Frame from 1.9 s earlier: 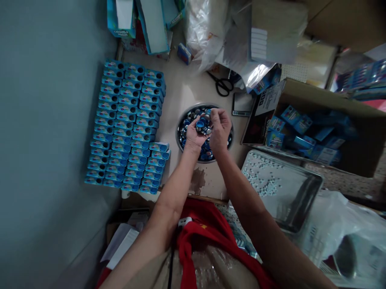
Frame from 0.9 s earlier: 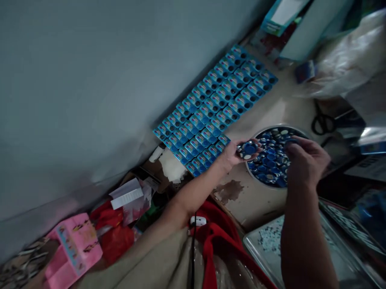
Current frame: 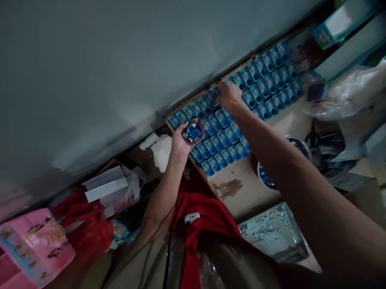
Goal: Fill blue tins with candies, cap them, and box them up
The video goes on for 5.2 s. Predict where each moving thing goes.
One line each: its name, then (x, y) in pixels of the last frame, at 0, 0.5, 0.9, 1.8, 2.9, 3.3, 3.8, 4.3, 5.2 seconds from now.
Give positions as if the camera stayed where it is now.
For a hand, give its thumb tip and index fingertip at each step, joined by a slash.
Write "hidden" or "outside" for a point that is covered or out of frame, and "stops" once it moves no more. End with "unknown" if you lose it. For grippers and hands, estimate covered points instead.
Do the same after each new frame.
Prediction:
handful of blue caps: (193, 132) (195, 137) (196, 134) (196, 137) (192, 146) (194, 145) (184, 141) (187, 145) (179, 144)
small blue cap: hidden (206, 129) (216, 113) hidden hidden hidden hidden hidden hidden
left hand: (188, 124)/(193, 121) (191, 129)/(194, 126) (191, 128)/(194, 125) (193, 128)/(196, 124) (190, 135)/(190, 137) (191, 137)/(192, 136) (178, 133)/(182, 129) (182, 135)/(184, 134) (174, 136)/(180, 131)
right hand: (211, 104)/(217, 100) (203, 131)/(201, 129) (211, 118)/(208, 118) (202, 133)/(199, 136) (191, 141)/(189, 143) (196, 138)/(198, 141) (193, 116)/(196, 115) (188, 138)/(185, 138) (186, 121)/(190, 117)

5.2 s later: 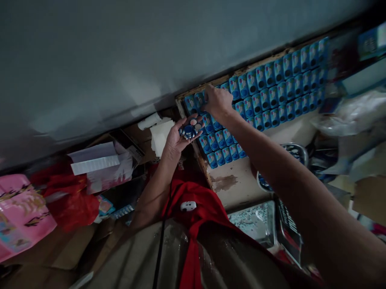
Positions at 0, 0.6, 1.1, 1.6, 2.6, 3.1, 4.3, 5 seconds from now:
handful of blue caps: (191, 129) (199, 139) (180, 139) (187, 130) (260, 134) (271, 113) (263, 109) (258, 128)
small blue cap: hidden hidden hidden hidden (293, 123) (283, 111) hidden hidden
left hand: (187, 119)/(195, 115) (197, 125)/(199, 128) (176, 125)/(184, 120) (182, 115)/(191, 109) (265, 123)/(273, 123) (272, 99)/(284, 100) (268, 95)/(278, 95) (264, 121)/(272, 118)
right hand: (201, 105)/(206, 102) (202, 129)/(201, 129) (198, 109)/(193, 107) (205, 110)/(202, 104) (294, 122)/(291, 120) (283, 111)/(290, 109) (277, 107)/(282, 107) (280, 123)/(277, 121)

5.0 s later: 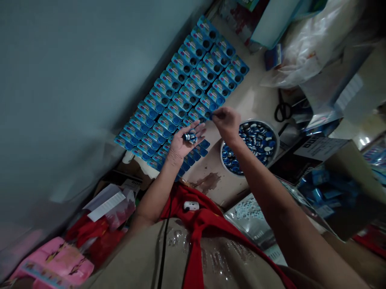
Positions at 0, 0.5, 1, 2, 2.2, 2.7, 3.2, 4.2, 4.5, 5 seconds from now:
handful of blue caps: (190, 136) (188, 134) (194, 136) (187, 129) (186, 133) (187, 139) (183, 126) (191, 120) (194, 119) (180, 112)
left hand: (191, 129)/(198, 121) (187, 132)/(197, 116) (193, 122)/(202, 119) (175, 114)/(188, 111) (175, 117)/(189, 113) (179, 127)/(190, 122) (173, 116)/(184, 109) (190, 120)/(192, 109) (195, 114)/(197, 108) (178, 102)/(179, 103)
right hand: (214, 118)/(211, 116) (208, 106)/(210, 105) (191, 139)/(192, 137) (201, 117)/(203, 114) (201, 119)/(203, 116) (192, 137)/(187, 138) (198, 126)/(198, 120) (189, 136)/(187, 140) (192, 130)/(185, 126) (211, 86)/(208, 84)

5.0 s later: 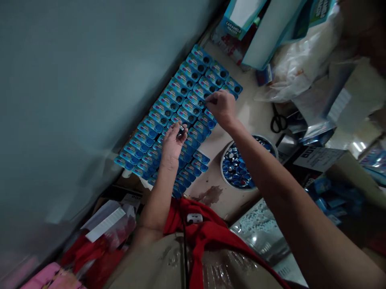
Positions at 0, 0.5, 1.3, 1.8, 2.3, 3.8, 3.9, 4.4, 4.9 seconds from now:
handful of blue caps: (181, 131) (186, 122) (183, 126) (182, 132) (182, 121) (168, 141) (170, 139) hidden hidden
small blue cap: hidden hidden hidden hidden hidden hidden hidden (178, 144) (186, 131)
left hand: (179, 122)/(180, 123) (184, 114)/(181, 116) (183, 130)/(185, 116) (181, 130)/(181, 124) (178, 118)/(178, 112) (166, 136)/(171, 130) (167, 136)/(171, 127) (177, 140)/(178, 134) (167, 142)/(172, 139)
right hand: (209, 104)/(206, 103) (198, 98)/(205, 98) (195, 105)/(202, 106) (183, 134)/(185, 135) (184, 135)/(179, 135) (190, 124)/(188, 124) (188, 122)/(189, 121) (178, 147)/(175, 144) (186, 133)/(182, 133)

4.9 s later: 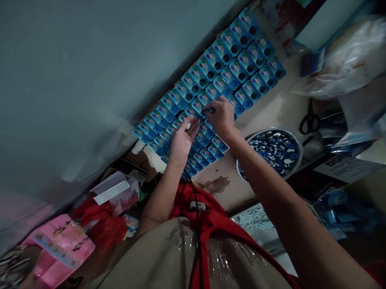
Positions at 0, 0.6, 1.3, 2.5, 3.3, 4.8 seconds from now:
handful of blue caps: hidden hidden hidden hidden (262, 154) (181, 101)
small blue cap: (188, 126) (192, 114) hidden hidden hidden hidden
left hand: (187, 119)/(193, 116) (198, 116)/(191, 102) (217, 110)/(209, 93) (269, 146)/(270, 145) (270, 144)/(274, 148) (172, 86)/(188, 83)
right hand: (208, 113)/(204, 113) (197, 113)/(202, 112) (210, 58)/(216, 59) (276, 147)/(266, 151) (285, 155)/(283, 146) (206, 53)/(217, 64)

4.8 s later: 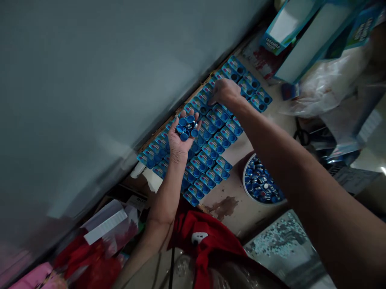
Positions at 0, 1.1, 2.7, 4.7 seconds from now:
handful of blue caps: (186, 127) (182, 125) (189, 144) (147, 194)
left hand: (178, 116)/(191, 112) (172, 119)/(177, 108) (184, 134)/(188, 130) (139, 183)/(144, 178)
right hand: (203, 86)/(214, 94) (193, 100)/(204, 101) (195, 131)/(190, 132) (206, 166)/(203, 173)

